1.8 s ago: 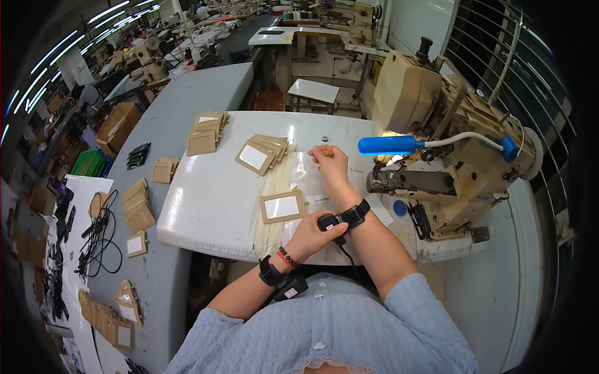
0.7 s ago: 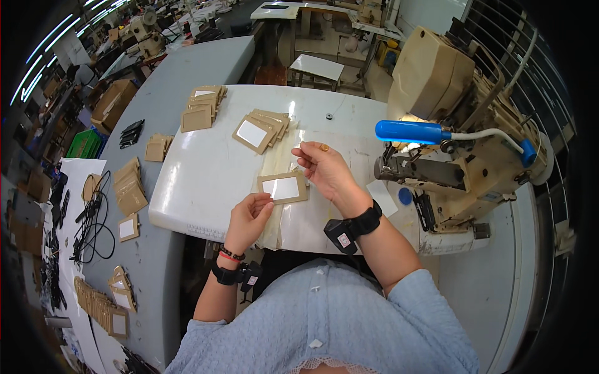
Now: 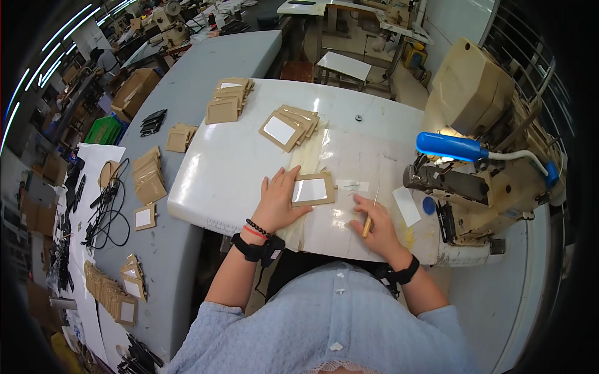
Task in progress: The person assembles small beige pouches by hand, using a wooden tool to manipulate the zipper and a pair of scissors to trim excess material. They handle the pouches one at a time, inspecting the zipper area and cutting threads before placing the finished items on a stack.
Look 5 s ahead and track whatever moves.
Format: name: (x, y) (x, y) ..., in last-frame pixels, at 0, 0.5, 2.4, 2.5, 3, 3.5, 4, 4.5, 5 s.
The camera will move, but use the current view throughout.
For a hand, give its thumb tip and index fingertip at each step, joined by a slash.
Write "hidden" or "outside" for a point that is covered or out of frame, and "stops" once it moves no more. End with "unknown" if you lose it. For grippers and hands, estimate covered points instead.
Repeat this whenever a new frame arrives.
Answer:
beige zippered card pouch: (312, 190) (333, 234) (350, 246) (351, 246) (350, 242) (335, 224) (331, 222) (332, 234) (335, 240)
wooden-handled awl: (369, 222) (380, 231) (385, 222) (387, 223) (389, 217) (368, 226) (382, 220) (382, 219) (388, 215)
left hand: (305, 208)/(296, 168) (325, 254)/(314, 209) (326, 248)/(327, 236) (326, 248)/(328, 236) (326, 246)/(326, 232) (321, 224)/(318, 212) (317, 229)/(313, 214) (318, 236)/(315, 219) (322, 240)/(320, 222)
right hand: (351, 225)/(356, 209) (353, 238)/(356, 216) (357, 233)/(363, 222) (359, 232)/(364, 221) (362, 226)/(368, 215) (351, 211)/(357, 207) (349, 217)/(356, 201) (347, 220)/(358, 205) (356, 209)/(364, 201)

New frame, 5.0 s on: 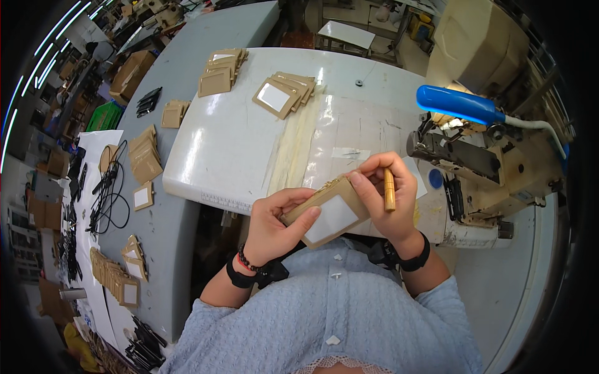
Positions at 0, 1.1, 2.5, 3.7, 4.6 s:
beige zippered card pouch: (328, 213) (321, 203) (343, 169) (391, 158) (334, 173)
wooden-handled awl: (388, 186) (398, 222) (404, 238) (431, 232) (428, 235)
left hand: (316, 212)/(314, 193) (306, 210)/(307, 207) (315, 165)/(324, 164) (371, 157)/(381, 144) (340, 132)/(360, 183)
right hand: (353, 178)/(361, 169) (353, 217)/(366, 205) (355, 220)/(374, 219) (423, 218)/(427, 216) (419, 224)/(422, 220)

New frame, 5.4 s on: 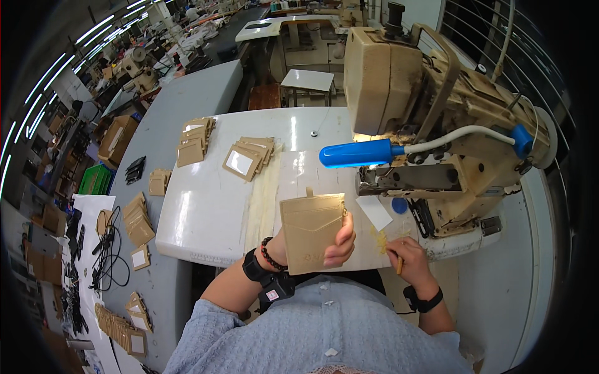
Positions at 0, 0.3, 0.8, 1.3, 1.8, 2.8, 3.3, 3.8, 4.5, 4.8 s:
beige zippered card pouch: (313, 233) (315, 234) (313, 232) (311, 230) (307, 228) (305, 234) (301, 222) stops
right hand: (391, 253)/(390, 247) (391, 253)/(390, 246) (391, 252)/(391, 246) (391, 252)/(390, 246) (392, 257)/(392, 243) (335, 218)/(321, 200) (336, 217)/(320, 195) (335, 216)/(316, 193) (334, 216)/(317, 194) (329, 217)/(314, 194)

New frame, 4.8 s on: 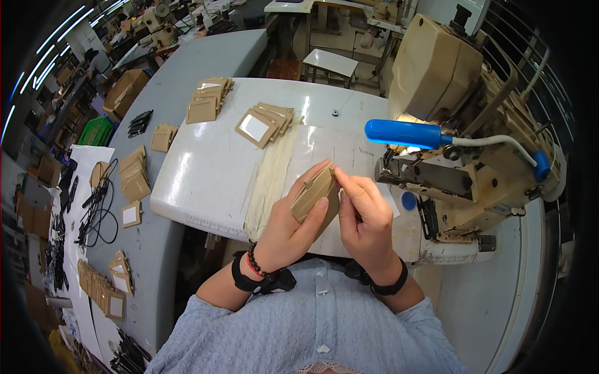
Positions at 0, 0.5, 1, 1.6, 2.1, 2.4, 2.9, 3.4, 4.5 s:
beige zippered card pouch: (317, 199) (310, 209) (313, 208) (313, 209) (312, 212) (317, 215) (318, 217) (315, 204) (317, 220)
wooden-handled awl: hidden hidden (334, 171) hidden hidden hidden hidden (334, 178) (346, 187)
left hand: (325, 202)/(323, 164) (314, 202)/(322, 170) (318, 204)/(321, 169) (320, 207)/(326, 172) (314, 194)/(330, 178) (314, 192)/(335, 179) (315, 194)/(335, 181) (328, 201)/(332, 180) (329, 205)/(335, 190)
right hand: (348, 197)/(340, 170) (346, 193)/(339, 171) (347, 194)/(340, 174) (342, 196)/(339, 177) (330, 187)/(338, 184) (343, 188)/(346, 195) (352, 186)/(350, 196) (336, 183)/(342, 187) (352, 194)/(344, 203)

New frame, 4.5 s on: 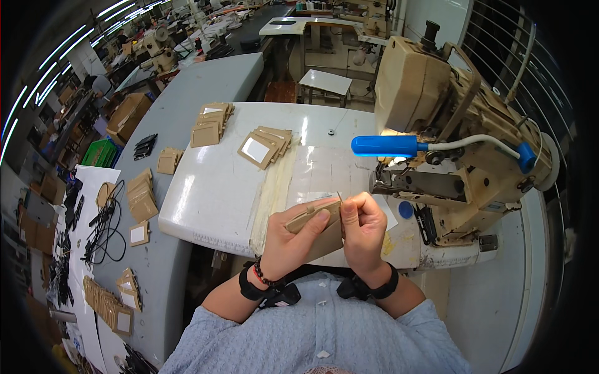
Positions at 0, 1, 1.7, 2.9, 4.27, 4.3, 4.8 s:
beige zippered card pouch: (316, 230) (307, 230) (297, 240) (305, 259) (301, 259) (301, 259) (330, 213)
black thread scissors: (421, 224) (421, 224) (421, 213) (348, 228) (354, 236) (353, 237) (387, 210)
left hand: (326, 215)/(332, 202) (310, 203)/(322, 200) (305, 217)/(314, 216) (322, 240)/(335, 235) (320, 242)/(334, 241) (320, 242)/(334, 241) (320, 193)/(337, 177)
right hand: (347, 204)/(340, 213) (417, 228)/(418, 226) (421, 236)/(423, 235) (357, 250)/(374, 237) (358, 253)/(376, 244) (358, 252)/(376, 244) (389, 219)/(396, 216)

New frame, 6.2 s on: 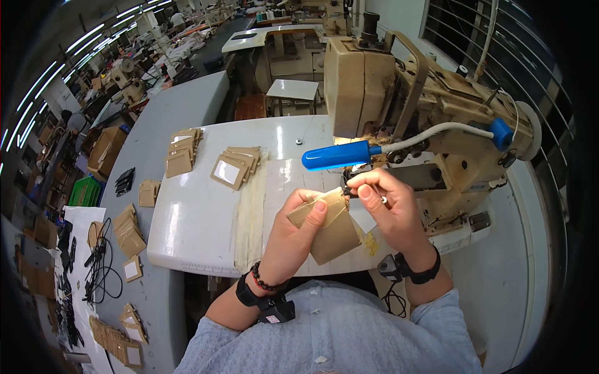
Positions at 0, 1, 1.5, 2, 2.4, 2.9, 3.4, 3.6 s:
beige zippered card pouch: (327, 225) (310, 230) (312, 232) (315, 230) (303, 215) (277, 199) stops
wooden-handled awl: (383, 198) (357, 207) (355, 201) (355, 199) (357, 203) (348, 223) stops
left hand: (321, 204)/(329, 202) (317, 216)/(316, 211) (306, 205)/(310, 204) (312, 209)/(312, 208) (313, 214)/(307, 205) (298, 221)/(312, 210) stops
right hand: (360, 195)/(355, 190) (333, 195)/(324, 201) (327, 201)/(322, 196) (326, 199)/(323, 198) (327, 196)/(324, 192) (332, 194)/(321, 209) (334, 192)/(320, 209) (331, 196)/(317, 204)

